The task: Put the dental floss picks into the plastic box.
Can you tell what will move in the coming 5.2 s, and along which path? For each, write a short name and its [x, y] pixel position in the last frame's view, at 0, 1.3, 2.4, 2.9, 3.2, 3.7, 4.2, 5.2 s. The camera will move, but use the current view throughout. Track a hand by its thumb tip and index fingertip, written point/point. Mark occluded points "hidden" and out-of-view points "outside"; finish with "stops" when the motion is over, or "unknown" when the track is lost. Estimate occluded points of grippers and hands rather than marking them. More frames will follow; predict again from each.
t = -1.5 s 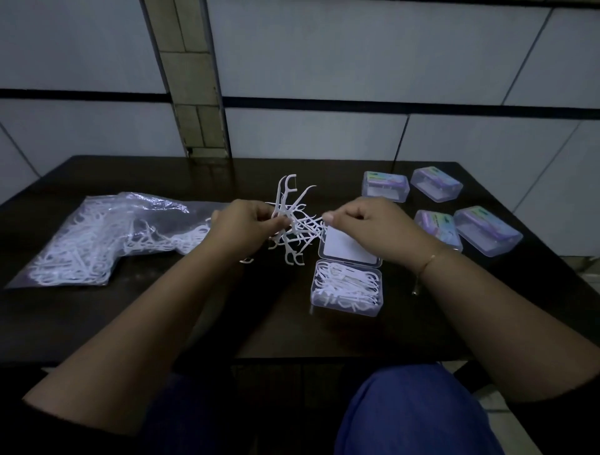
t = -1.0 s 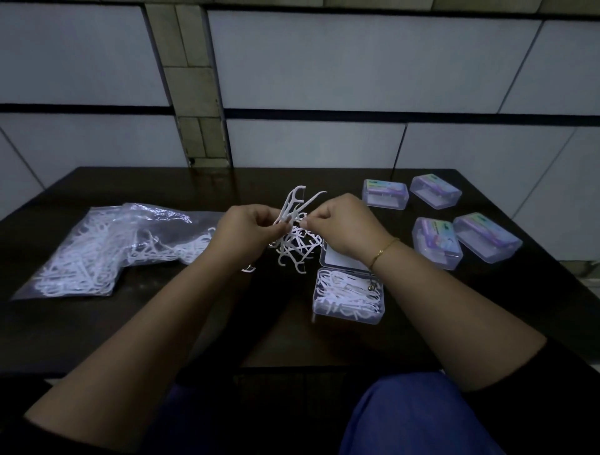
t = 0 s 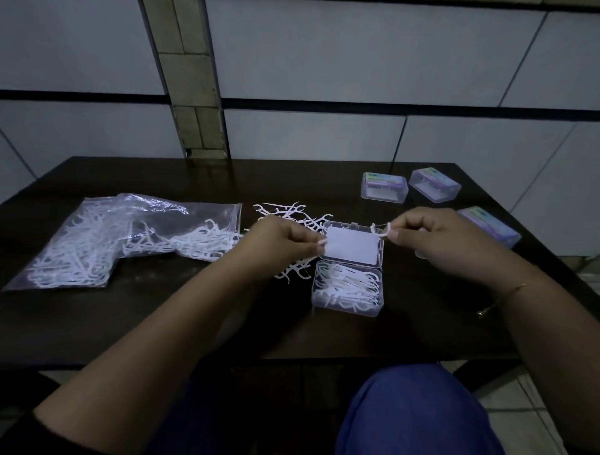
clear plastic box of floss picks: [348, 279] [348, 279] [348, 279] [348, 279] [348, 281] [353, 280] [381, 281] [380, 279]
few white floss picks: [381, 231] [335, 263] [356, 263] [344, 264] hidden hidden hidden hidden
left hand: [322, 248]/[327, 240] [323, 263]/[326, 250] [335, 269]/[337, 267] [331, 268]/[334, 251] [337, 292]/[331, 246] [340, 281]/[342, 259] [323, 265]/[323, 239] [294, 264]/[290, 260]
right hand: [384, 229]/[378, 235] [350, 267]/[332, 260] [369, 258]/[359, 250] [357, 272]/[351, 258] [346, 276]/[343, 257] [362, 272]/[349, 257] [360, 242]/[351, 236] [292, 246]/[276, 245]

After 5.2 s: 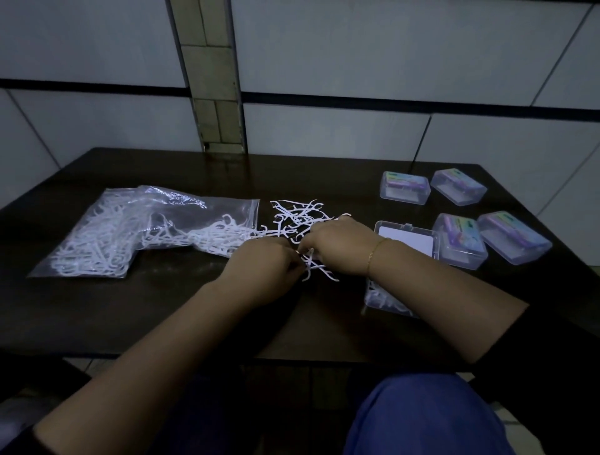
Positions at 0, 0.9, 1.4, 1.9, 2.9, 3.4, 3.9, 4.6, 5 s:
small bunch of white floss picks: [314, 265] [316, 270] [318, 270] [334, 253] [409, 264] [409, 273] hidden hidden hidden
white floss pick: hidden hidden [279, 274] [276, 269] [304, 275] [314, 273] [360, 256] hidden hidden
white floss pick: hidden hidden hidden hidden hidden hidden [471, 311] [460, 311] [474, 283]
left hand: [311, 264]/[307, 259] [284, 253]/[296, 241] [274, 264]/[281, 249] [264, 264]/[266, 262] [294, 279]/[291, 260] [299, 279]/[297, 277] [343, 261]/[344, 259] [400, 299]/[361, 237] [422, 302]/[383, 226]
right hand: [309, 245]/[293, 243] [305, 260]/[333, 266] [319, 265]/[324, 270] [317, 245]/[322, 250] [401, 259]/[403, 262] [421, 271]/[402, 257] [420, 265]/[410, 260] [463, 308]/[475, 315] [456, 279]/[464, 282]

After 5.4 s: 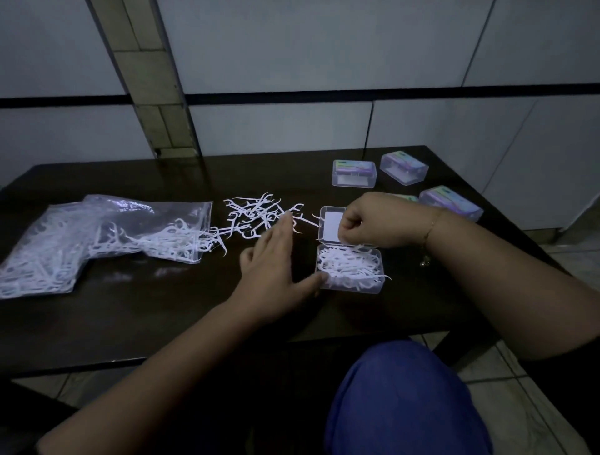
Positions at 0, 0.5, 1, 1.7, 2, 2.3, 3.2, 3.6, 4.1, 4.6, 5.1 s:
cluster of white floss picks: hidden hidden [261, 208] [271, 211] [269, 202] [279, 170] [336, 225] [357, 247] hidden hidden hidden
left hand: [327, 270]/[290, 205] [252, 228]/[240, 209] [226, 201]/[247, 185] [256, 211]/[247, 207] [255, 203]/[246, 203] [256, 182]/[243, 181] [323, 226]/[314, 226] [348, 246]/[346, 239] [345, 268]/[346, 218] [346, 274]/[343, 210] [350, 280]/[303, 219]
right hand: [337, 233]/[338, 238] [304, 202]/[311, 196] [306, 211]/[317, 205] [282, 215]/[295, 208] [283, 205]/[297, 200] [284, 166]/[295, 171] [357, 244]/[353, 235] [372, 255]/[366, 241] [365, 258]/[365, 252] [358, 245]/[349, 236] [381, 258]/[378, 260]

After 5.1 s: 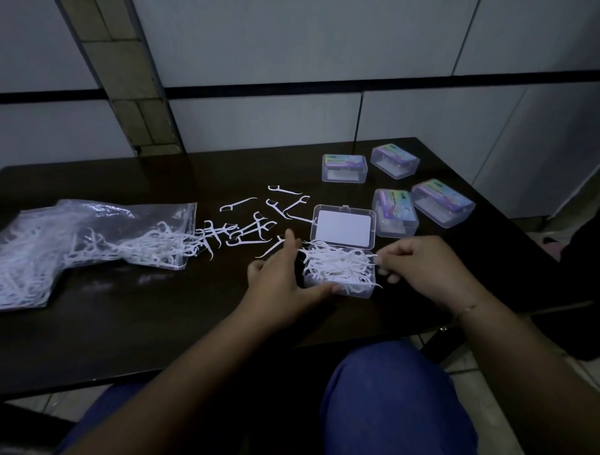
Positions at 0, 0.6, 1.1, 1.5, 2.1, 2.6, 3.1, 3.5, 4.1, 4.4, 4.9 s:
left hand: [344, 283]/[293, 219] [370, 279]/[309, 211] [341, 276]/[326, 203] [340, 276]/[327, 205] [344, 268]/[332, 222] [352, 263]/[328, 221] [338, 283]/[301, 229] [336, 284]/[307, 229] [345, 274]/[317, 218] [341, 260]/[320, 213] [352, 283]/[291, 207]
right hand: [375, 257]/[372, 260] [364, 244]/[354, 237] [338, 254]/[338, 226] [340, 264]/[336, 241] [376, 254]/[370, 241] [366, 254]/[357, 245] [370, 285]/[373, 288] [365, 275]/[364, 280] [359, 269]/[356, 255] [361, 262]/[356, 245] [367, 213]/[374, 191]

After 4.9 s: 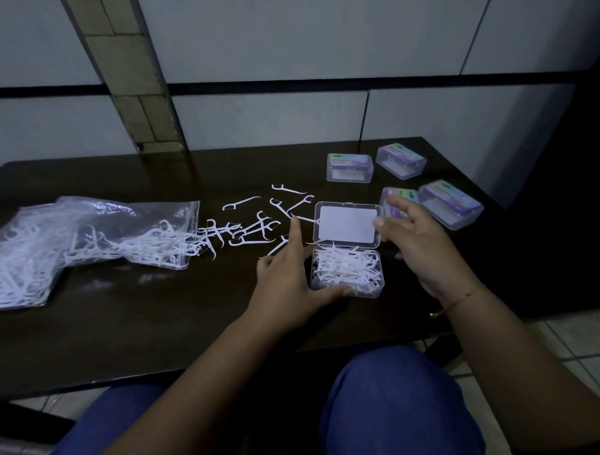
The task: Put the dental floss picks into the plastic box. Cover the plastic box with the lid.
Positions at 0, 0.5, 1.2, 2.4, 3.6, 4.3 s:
left hand: [358, 286]/[297, 207] [347, 280]/[319, 224] [345, 285]/[334, 222] [320, 285]/[314, 236] [316, 282]/[310, 230] [328, 284]/[328, 247]
right hand: [374, 214]/[381, 191] [370, 286]/[369, 263] [370, 287]/[366, 261] [347, 285]/[346, 262] [369, 288]/[360, 234] [344, 275]/[340, 250]

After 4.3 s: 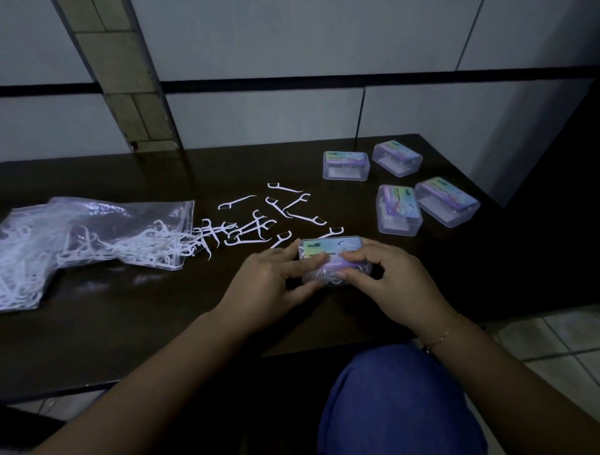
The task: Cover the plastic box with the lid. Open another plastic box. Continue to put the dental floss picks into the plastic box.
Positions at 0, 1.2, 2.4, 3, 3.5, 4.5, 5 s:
clear plastic box of floss picks: [334, 260] [273, 152] stops
empty clear plastic box: [346, 166] [346, 166] [305, 261] [306, 263] [364, 265] stops
small bunch of white floss picks: hidden hidden hidden hidden [248, 229] [263, 229] [263, 229]
white floss pick: hidden hidden hidden hidden hidden [317, 226] [289, 222]
left hand: [324, 283]/[324, 245] [269, 165]/[255, 133] [307, 282]/[280, 213] [306, 286]/[278, 224] [349, 294]/[333, 222] [258, 229]/[244, 229] [258, 233]/[244, 230]
right hand: [341, 273]/[337, 248] [284, 157]/[283, 146] [316, 279]/[312, 250] [312, 262]/[307, 245] [366, 196]/[363, 206] [304, 217]/[300, 211] [292, 228]/[294, 211]

